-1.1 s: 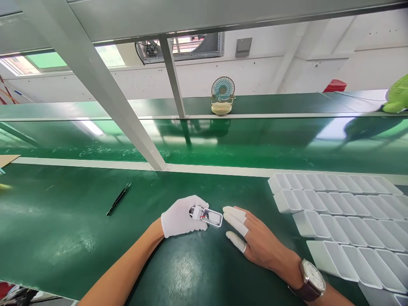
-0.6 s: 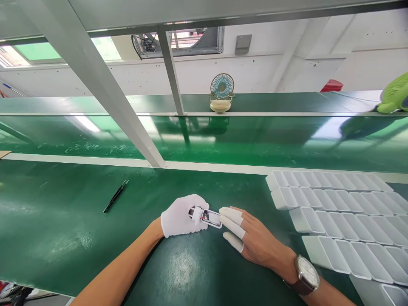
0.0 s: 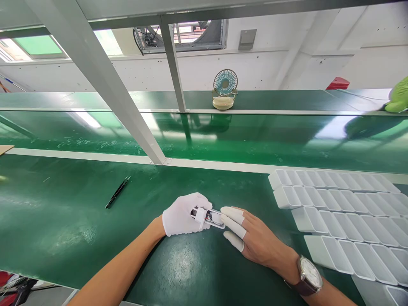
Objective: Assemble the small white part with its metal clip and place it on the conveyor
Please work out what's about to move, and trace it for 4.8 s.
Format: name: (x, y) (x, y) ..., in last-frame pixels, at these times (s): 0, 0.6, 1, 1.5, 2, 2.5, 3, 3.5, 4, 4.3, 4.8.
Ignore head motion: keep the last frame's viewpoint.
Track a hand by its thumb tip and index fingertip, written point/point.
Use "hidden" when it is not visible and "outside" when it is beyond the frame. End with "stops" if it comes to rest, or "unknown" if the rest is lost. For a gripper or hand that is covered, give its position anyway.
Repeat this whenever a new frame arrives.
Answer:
left hand: (207, 226)/(210, 211) (208, 224)/(210, 208) (206, 224)/(211, 210) (209, 225)/(208, 207) (207, 224)/(208, 207) (209, 225)/(207, 215) (206, 214)/(210, 210) (208, 213)/(216, 207) (213, 212)/(215, 207) stops
right hand: (229, 234)/(221, 219) (229, 233)/(222, 214) (229, 233)/(222, 215) (229, 231)/(223, 214) (228, 229)/(224, 210) (228, 229)/(223, 213) (226, 234)/(223, 214) (234, 233)/(218, 226) (229, 235)/(217, 227) (228, 235)/(219, 226) (230, 235)/(222, 230)

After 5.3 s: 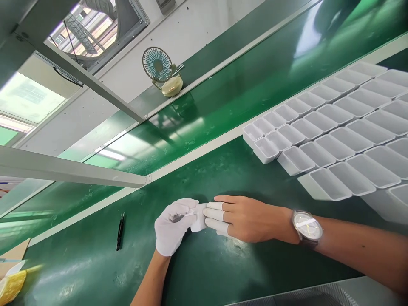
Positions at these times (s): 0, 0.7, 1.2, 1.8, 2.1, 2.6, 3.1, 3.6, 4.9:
white charger assembly with plug cap: (198, 218) (199, 217) (194, 222) (187, 232) (186, 231) (183, 238) (178, 237) (180, 238) (182, 232)
left hand: (193, 216)/(188, 213) (196, 216)/(191, 212) (196, 213)/(192, 213) (188, 209)/(187, 200) (185, 210)/(188, 207) (201, 224)/(195, 206) (192, 223)/(190, 214) (193, 225)/(193, 213) (198, 231)/(194, 213)
right hand: (221, 231)/(216, 225) (220, 230)/(210, 222) (220, 232)/(209, 221) (216, 232)/(205, 221) (216, 234)/(205, 219) (215, 232)/(206, 216) (213, 228)/(203, 219) (214, 226)/(205, 215) (216, 223)/(200, 214)

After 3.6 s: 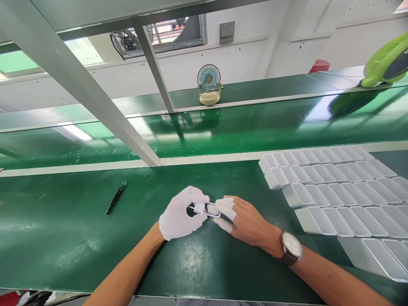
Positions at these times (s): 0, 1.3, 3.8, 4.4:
white charger assembly with plug cap: (207, 209) (205, 208) hidden (159, 137)

